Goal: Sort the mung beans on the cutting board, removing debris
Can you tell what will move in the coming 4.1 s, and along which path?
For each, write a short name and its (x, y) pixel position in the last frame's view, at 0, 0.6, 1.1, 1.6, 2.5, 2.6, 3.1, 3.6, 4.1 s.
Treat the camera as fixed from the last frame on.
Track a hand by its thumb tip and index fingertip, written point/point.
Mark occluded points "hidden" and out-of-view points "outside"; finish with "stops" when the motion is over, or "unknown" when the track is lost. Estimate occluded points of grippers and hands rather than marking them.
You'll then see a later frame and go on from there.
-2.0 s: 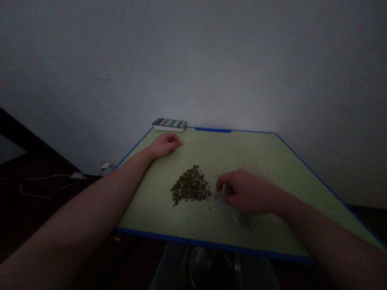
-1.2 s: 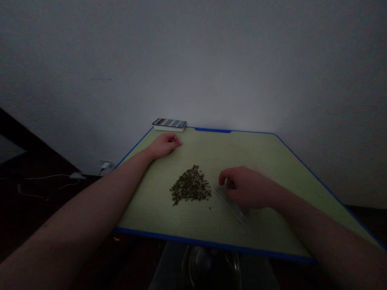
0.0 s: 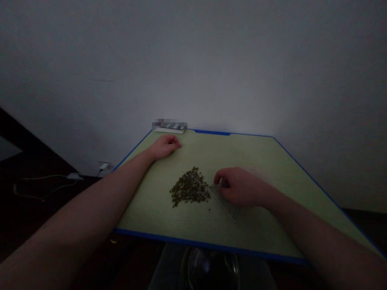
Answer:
clear plastic ruler: (226, 200) (230, 201) (246, 191) (225, 184) (219, 183) (220, 183) (225, 187) (224, 194) (228, 199)
right hand: (224, 189)/(215, 186) (229, 189)/(221, 186) (247, 180)/(238, 179) (222, 173)/(212, 172) (216, 174)/(204, 174) (218, 176)/(205, 176) (224, 181)/(213, 182) (222, 188)/(211, 189) (224, 191)/(214, 192)

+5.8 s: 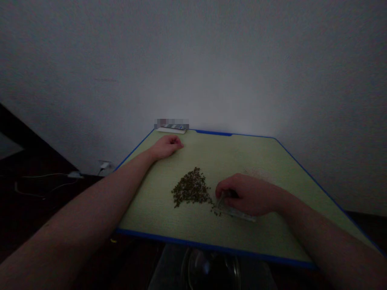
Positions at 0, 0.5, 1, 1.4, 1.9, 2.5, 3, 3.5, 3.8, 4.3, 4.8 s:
clear plastic ruler: (235, 209) (236, 204) (233, 200) (234, 206) (234, 201) (229, 203) (227, 204) (223, 206) (226, 205) (227, 206) (218, 213)
right hand: (228, 202)/(219, 201) (233, 194)/(223, 194) (229, 190)/(218, 190) (229, 198)/(218, 198) (231, 191)/(221, 190) (226, 194)/(214, 194) (224, 196)/(212, 196) (221, 199)/(209, 199) (224, 196)/(213, 195) (225, 199)/(212, 200) (218, 204)/(207, 205)

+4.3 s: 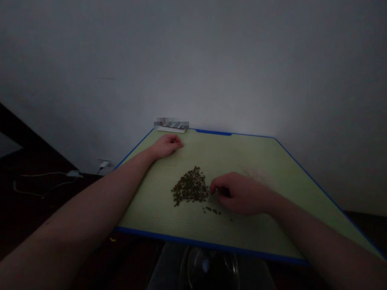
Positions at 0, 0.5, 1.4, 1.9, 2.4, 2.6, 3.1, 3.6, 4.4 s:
clear plastic ruler: (226, 205) (218, 211) (234, 199) (232, 198) (248, 187) (230, 192) (232, 198) (229, 198) (231, 202)
right hand: (224, 198)/(212, 198) (218, 202)/(207, 203) (230, 190)/(222, 188) (228, 187)/(220, 186) (242, 176)/(234, 174) (228, 185)/(217, 183) (229, 190)/(219, 189) (225, 191)/(214, 191) (227, 193)/(217, 192)

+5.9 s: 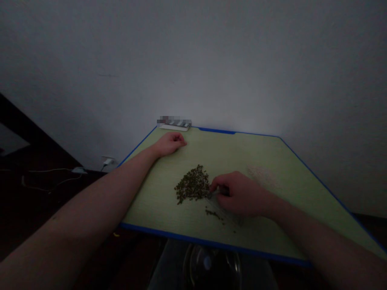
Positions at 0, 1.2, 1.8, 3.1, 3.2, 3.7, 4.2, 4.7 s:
clear plastic ruler: (226, 205) (246, 194) (243, 194) (258, 177) (257, 174) (253, 177) (239, 188) (233, 196)
right hand: (223, 197)/(212, 196) (238, 187)/(230, 187) (238, 185)/(229, 185) (255, 170)/(247, 168) (250, 167)/(244, 165) (249, 168)/(244, 166) (233, 181)/(225, 179) (229, 190)/(219, 190)

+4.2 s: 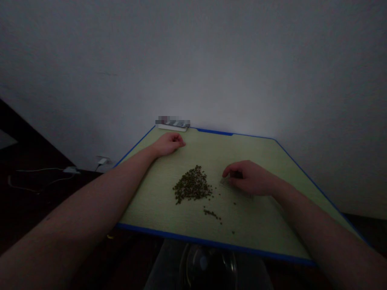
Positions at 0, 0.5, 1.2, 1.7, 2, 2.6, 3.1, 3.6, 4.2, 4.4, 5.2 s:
clear plastic ruler: (236, 188) (231, 196) (234, 200) (237, 204) (231, 206) (239, 200) (228, 199) (222, 200) (231, 196) (236, 193) (235, 190)
right hand: (231, 181)/(223, 180) (227, 191)/(216, 190) (228, 193)/(219, 194) (228, 197)/(220, 197) (227, 198)/(218, 199) (233, 190)/(225, 190) (223, 191)/(213, 192) (218, 193)/(205, 196) (229, 187)/(219, 187) (233, 184)/(224, 184) (229, 181)/(223, 180)

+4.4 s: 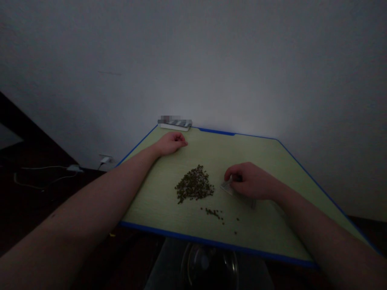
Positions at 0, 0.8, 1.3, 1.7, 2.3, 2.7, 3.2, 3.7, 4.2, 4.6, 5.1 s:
clear plastic ruler: (238, 193) (237, 190) (248, 180) (241, 181) (230, 185) (238, 180) (228, 181) (232, 190) (236, 192) (239, 194) (235, 191)
right hand: (235, 184)/(226, 184) (231, 180)/(225, 180) (244, 170)/(240, 169) (236, 173)/(229, 173) (226, 177)/(217, 177) (234, 171)/(229, 169) (224, 173)/(215, 172) (229, 183)/(220, 184) (232, 185)/(222, 186) (234, 187)/(225, 188) (229, 182)/(223, 183)

